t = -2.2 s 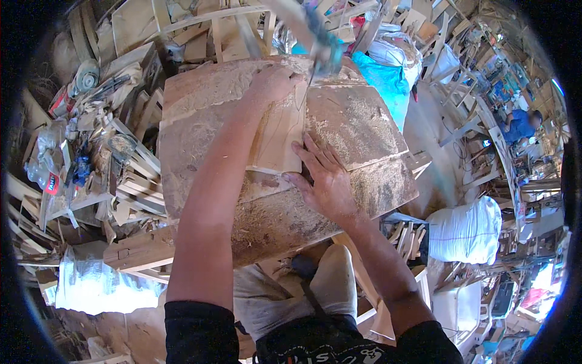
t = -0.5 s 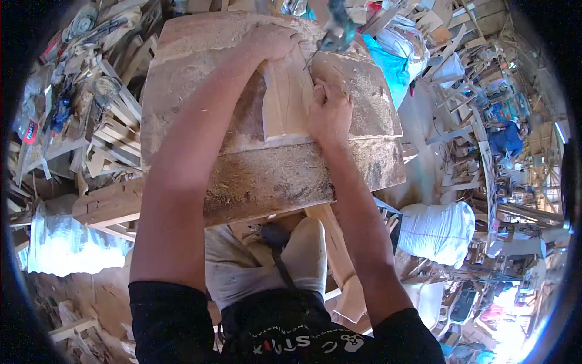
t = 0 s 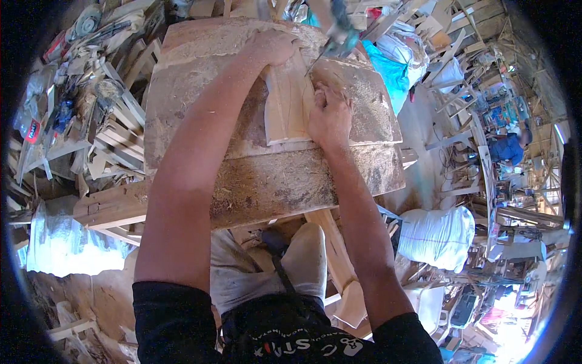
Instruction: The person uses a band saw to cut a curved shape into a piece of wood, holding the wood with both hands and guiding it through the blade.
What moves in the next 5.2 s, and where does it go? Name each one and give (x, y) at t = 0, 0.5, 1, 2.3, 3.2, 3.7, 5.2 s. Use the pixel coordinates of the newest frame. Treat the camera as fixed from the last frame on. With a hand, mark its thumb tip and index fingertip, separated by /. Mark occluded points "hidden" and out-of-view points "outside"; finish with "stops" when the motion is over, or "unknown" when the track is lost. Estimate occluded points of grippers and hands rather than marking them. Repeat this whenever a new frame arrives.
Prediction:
left hand: (294, 44)/(295, 42) (297, 40)/(288, 37) (295, 38)/(284, 36) (278, 36)/(270, 33) (281, 50)/(281, 47) (274, 56)/(265, 53) (276, 43)/(267, 43)
right hand: (315, 94)/(319, 85) (319, 92)/(321, 83) (317, 93)/(319, 82) (312, 84)/(317, 75) (314, 82)/(320, 69) (315, 77)/(316, 63) (312, 70)/(313, 62)

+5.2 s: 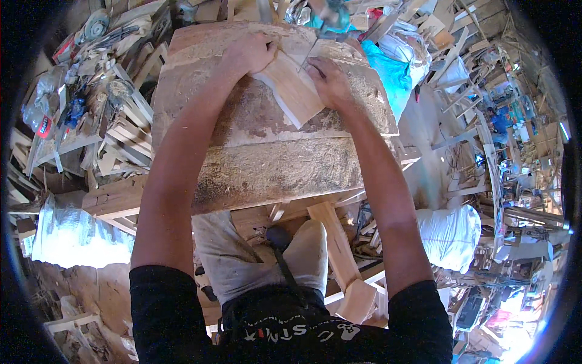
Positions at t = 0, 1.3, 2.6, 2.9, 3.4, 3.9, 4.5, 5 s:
curved light wooden board: (287, 85) (285, 78) (283, 74) (283, 71) (281, 70) (282, 68) (280, 65) (277, 64)
left hand: (274, 44)/(267, 44) (279, 39)/(275, 40) (285, 40)/(282, 35) (286, 38)/(283, 34) (284, 35)/(284, 34) (286, 35)/(286, 33) (285, 31)/(284, 31) (283, 28)/(282, 28)
right hand: (309, 69)/(309, 61) (305, 67)/(309, 61) (305, 67)/(307, 67) (303, 64)/(305, 63) (304, 66)/(307, 68) (306, 64)/(306, 64) (302, 61)/(304, 62) (300, 58)/(302, 59)

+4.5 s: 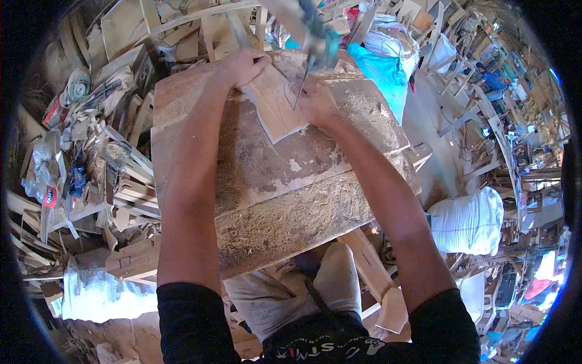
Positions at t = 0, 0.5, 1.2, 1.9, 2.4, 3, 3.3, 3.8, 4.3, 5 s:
curved light wooden board: (272, 98) (269, 97) (278, 92) (243, 95) (283, 93) (233, 88) (223, 88) (233, 89) (228, 90) (203, 80)
left hand: (268, 60)/(267, 58) (265, 57)/(264, 56) (274, 53)/(272, 49) (245, 60)/(246, 58) (292, 62)/(293, 60) (232, 51)/(228, 45) (215, 56)/(212, 50) (222, 53)/(221, 47) (219, 58)/(218, 51) (181, 85)/(176, 72)
right hand: (294, 89)/(296, 89) (291, 86)/(294, 85) (300, 91)/(309, 92) (267, 86)/(269, 78) (308, 98)/(310, 92) (266, 84)/(272, 76) (256, 79)/(258, 76) (270, 78)/(275, 75) (262, 83)/(273, 75) (379, 148)/(379, 148)

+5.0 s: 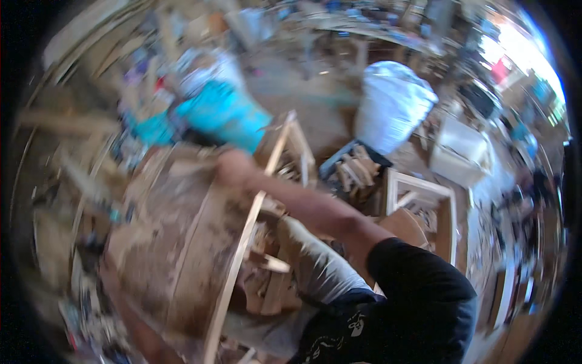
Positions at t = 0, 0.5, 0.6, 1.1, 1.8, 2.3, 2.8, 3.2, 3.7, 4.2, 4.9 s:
curved light wooden board: (118, 244) (115, 249) (118, 254) (152, 304) (160, 297) (156, 277) (202, 268) (203, 277) (195, 252) (193, 271) (200, 249)
narrow wooden offcut strip: (195, 167) (283, 162) (292, 164) (313, 191) (320, 205) (313, 160) hidden hidden hidden hidden hidden
left hand: (112, 259)/(103, 254) (108, 274)/(99, 273) (113, 280)/(105, 280) (156, 340)/(143, 341) (170, 340)/(157, 341) (167, 320)/(160, 315) (198, 310)/(189, 306) (173, 312)/(150, 305) (151, 272)/(141, 266) (195, 302)/(176, 298) (151, 281)/(144, 276)
right hand: (223, 175)/(225, 172) (302, 171)/(281, 169) (309, 173)/(289, 171) (326, 193)/(314, 197) (337, 213)/(329, 211) (302, 178)/(305, 168) (260, 217)/(252, 191) (236, 241)/(229, 233) (244, 263)/(246, 248) (236, 301)/(206, 279) (227, 266)/(204, 247)

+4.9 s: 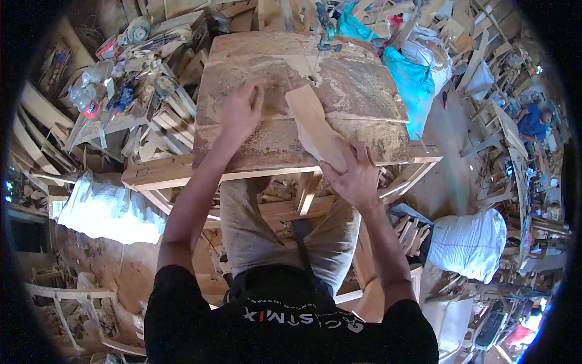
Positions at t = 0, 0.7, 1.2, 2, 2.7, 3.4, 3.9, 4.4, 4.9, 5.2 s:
curved light wooden board: (316, 129) (313, 117) (316, 113) (328, 111) (330, 110) (329, 108) (325, 114) (324, 111) (328, 112) (329, 110)
left hand: (262, 92)/(262, 83) (298, 63)/(286, 50) (300, 61)/(289, 49) (303, 63)/(293, 50) (304, 61)/(295, 48) (304, 60)/(292, 49) (300, 64)/(292, 53) (297, 66)/(289, 51) (299, 59)/(292, 50) (302, 60)/(294, 50)
right hand: (326, 164)/(338, 136) (313, 149)/(328, 117) (317, 144)/(329, 111) (337, 140)/(340, 106) (341, 139)/(341, 104) (339, 137)/(341, 104) (341, 148)/(343, 112) (345, 147)/(343, 107) (345, 142)/(346, 105) (346, 141)/(344, 104)

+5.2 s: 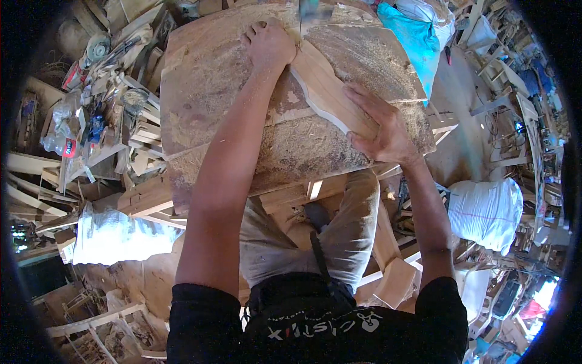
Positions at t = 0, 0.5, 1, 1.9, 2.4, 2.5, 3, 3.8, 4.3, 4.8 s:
curved light wooden board: (328, 91) (327, 91) (327, 89) (325, 86) (324, 83) (324, 83) (323, 83) (322, 79) stops
left hand: (284, 34)/(272, 23) (283, 33)/(272, 20) (289, 32)/(271, 16) (291, 30)/(273, 17) (287, 27)/(274, 19) (288, 27)/(273, 18) (286, 25)/(272, 15) (282, 23)/(272, 15) stops
right hand: (355, 136)/(348, 90) (350, 135)/(347, 90) (350, 133)/(347, 87) (349, 127)/(343, 84) (347, 125)/(342, 81) (345, 127)/(341, 81) (346, 123)/(341, 79) (343, 119)/(338, 75) (341, 115)/(336, 74) (340, 113)/(334, 71)

